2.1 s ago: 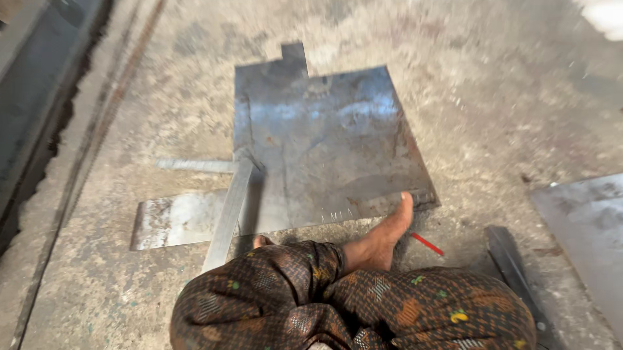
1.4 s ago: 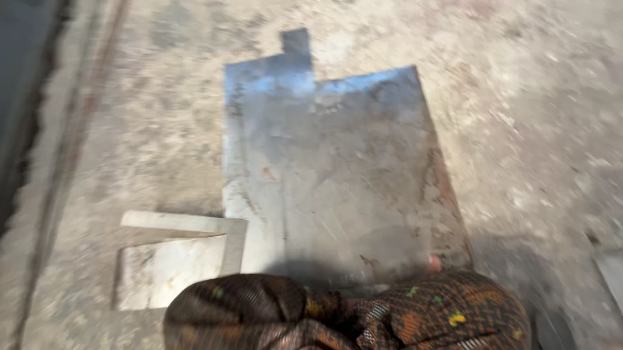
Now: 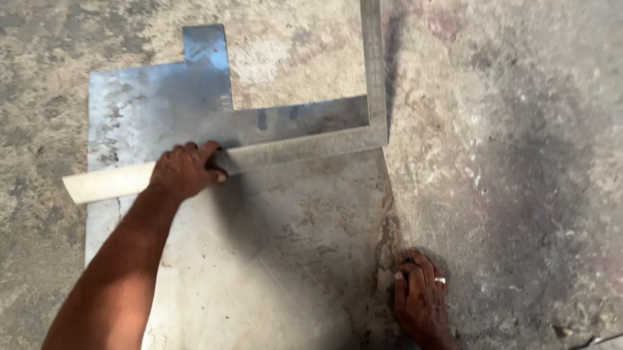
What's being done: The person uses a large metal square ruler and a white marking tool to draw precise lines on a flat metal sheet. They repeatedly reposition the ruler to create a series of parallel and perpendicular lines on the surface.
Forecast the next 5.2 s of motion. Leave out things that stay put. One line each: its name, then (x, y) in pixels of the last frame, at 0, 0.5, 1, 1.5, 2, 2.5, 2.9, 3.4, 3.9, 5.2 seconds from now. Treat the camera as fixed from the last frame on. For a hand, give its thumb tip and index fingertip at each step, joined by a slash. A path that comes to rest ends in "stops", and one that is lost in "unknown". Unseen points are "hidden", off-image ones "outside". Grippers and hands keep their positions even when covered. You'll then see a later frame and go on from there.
large L-shaped metal square ruler: (265, 155) (262, 149) (261, 147) (256, 149) (255, 148) (254, 149) (255, 148) (255, 148) (254, 148) (259, 145)
small white marking chalk: hidden hidden (412, 253) (407, 198) (392, 157) (379, 148) (379, 148) (380, 146) (378, 147) (407, 141)
right hand: (401, 272)/(404, 267) (402, 273)/(404, 264) (405, 271)/(407, 266) (409, 204)/(410, 197) (397, 163)/(395, 159) (383, 154)/(382, 150) (385, 153)/(380, 150) (384, 151)/(381, 147) (384, 151)/(382, 148) (408, 146)/(412, 143)

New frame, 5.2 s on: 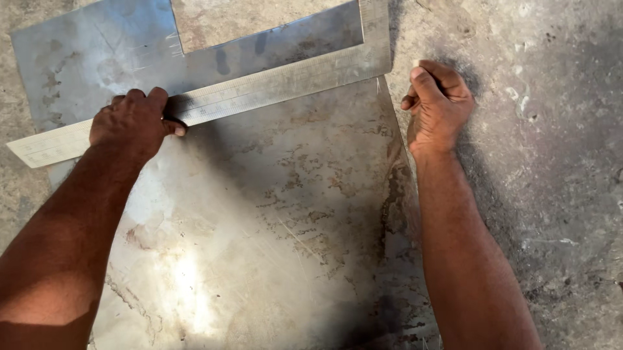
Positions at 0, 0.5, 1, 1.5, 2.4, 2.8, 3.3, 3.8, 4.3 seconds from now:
small white marking chalk: (416, 63) (408, 63) (400, 66) (407, 65) (412, 63) (413, 63) (422, 62) (420, 63) (407, 66)
left hand: (187, 133)/(157, 106) (187, 135)/(154, 107) (186, 134)/(156, 108) (187, 134)/(155, 108) (185, 134)/(153, 108) (185, 134)/(152, 109) (186, 136)/(147, 114) stops
right hand: (418, 70)/(423, 65) (411, 71)/(414, 66) (402, 74)/(404, 68) (408, 73)/(412, 67) (414, 72)/(418, 66) (416, 72)/(419, 68) (422, 70)/(428, 65) (420, 70)/(425, 67) (411, 74)/(413, 69)

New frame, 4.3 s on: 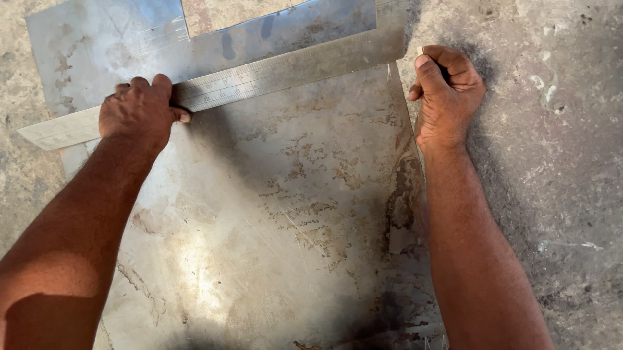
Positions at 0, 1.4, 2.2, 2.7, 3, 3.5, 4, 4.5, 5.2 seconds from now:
small white marking chalk: (420, 51) (381, 68) (385, 69) (390, 82) (422, 33) (417, 36) (409, 42) stops
right hand: (424, 59)/(426, 54) (390, 78)/(386, 75) (394, 76)/(389, 69) (403, 70)/(398, 64) (422, 40)/(427, 33) (423, 42)/(422, 33) (415, 47)/(415, 43) stops

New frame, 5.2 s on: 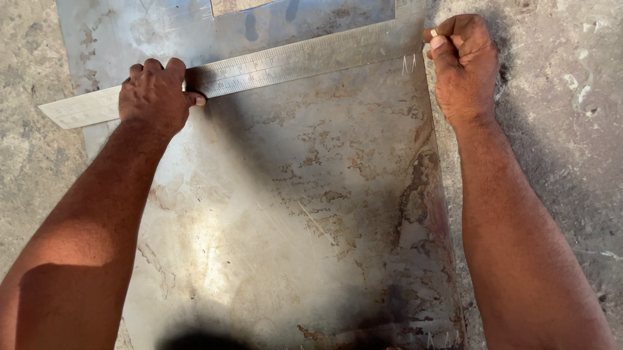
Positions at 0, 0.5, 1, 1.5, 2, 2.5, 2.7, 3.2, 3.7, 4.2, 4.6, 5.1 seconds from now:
large L-shaped metal square ruler: (259, 69) (254, 70) (241, 74) (240, 75) (235, 74) (236, 75) (236, 75) (235, 79) (207, 84) (186, 93) (194, 90) (210, 89)
small white marking chalk: (433, 33) (434, 32) (390, 65) (385, 63) (390, 72) (390, 63) (389, 63) (419, 26) (386, 28) (300, 67) (303, 72) (304, 73)
left hand: (205, 103)/(172, 77) (204, 104)/(172, 79) (205, 102)/(176, 78) (205, 102)/(179, 78) (205, 102)/(182, 76) (207, 102)/(182, 76) (206, 103)/(181, 76) (208, 102)/(182, 75) (184, 110)/(164, 79) (179, 118)/(170, 76) stops
right hand: (438, 37)/(439, 33) (439, 37)/(441, 39) (399, 70)/(396, 66) (394, 70)/(390, 70) (403, 77)/(402, 72) (399, 68)/(395, 62) (401, 69)/(394, 66) (432, 23)/(425, 20) (392, 33)/(392, 27) (319, 72)/(309, 57) (314, 75)/(309, 68) (316, 75)/(309, 68)

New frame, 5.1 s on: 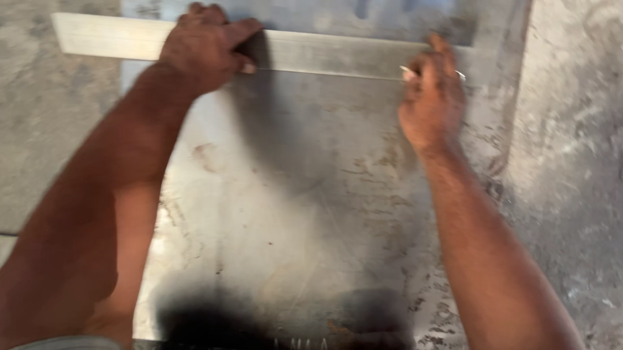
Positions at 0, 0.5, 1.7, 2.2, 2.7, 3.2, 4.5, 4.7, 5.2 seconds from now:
large L-shaped metal square ruler: (298, 52) (281, 50) (324, 52) (314, 55) (303, 56) (314, 56) (312, 54) (310, 55) (295, 53)
small white marking chalk: (405, 69) (379, 87) (335, 104) (337, 100) (352, 82) (354, 81) (343, 79) stops
left hand: (249, 70)/(253, 24) (256, 67)/(251, 22) (249, 68)/(237, 30) (250, 69)/(237, 31) (247, 71)/(239, 31) (251, 71)/(240, 29) (248, 68)/(234, 28) (247, 70)/(235, 29) (229, 70)/(237, 22)
right hand: (415, 74)/(415, 66) (383, 95)/(383, 89) (339, 113)/(339, 105) (343, 106)/(344, 98) (356, 88)/(357, 83) (358, 86)/(359, 81) (351, 83)/(350, 82) stops

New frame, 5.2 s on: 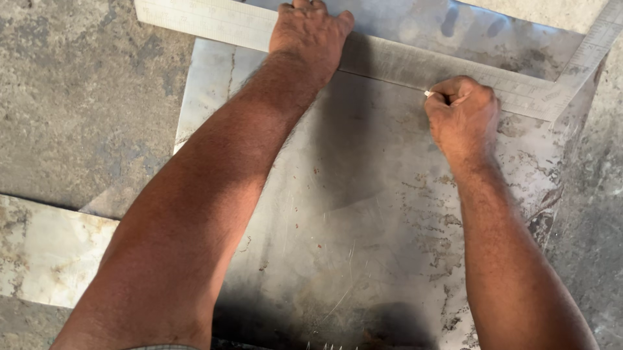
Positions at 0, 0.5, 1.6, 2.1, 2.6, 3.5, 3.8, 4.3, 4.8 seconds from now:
large L-shaped metal square ruler: (382, 60) (376, 58) (378, 58) (379, 58) (379, 57) (391, 63) stops
small white marking chalk: (427, 93) (428, 100) (425, 104) (411, 90) (409, 89) (423, 122) (429, 122) (427, 121) (415, 110)
left hand: (311, 66)/(331, 20) (314, 62)/(330, 19) (315, 58)/(328, 25) (303, 66)/(341, 12) (306, 66)/(347, 8) (327, 69)/(327, 25) (328, 71)/(323, 27) (326, 71)/(321, 28) (327, 72)/(326, 27)
right hand: (437, 100)/(433, 95) (438, 104)/(436, 99) (439, 107)/(438, 103) (417, 97)/(416, 91) (417, 96)/(415, 92) (429, 130)/(434, 113) (435, 127)/(433, 121) (432, 127)/(432, 121) (420, 118)/(418, 110)

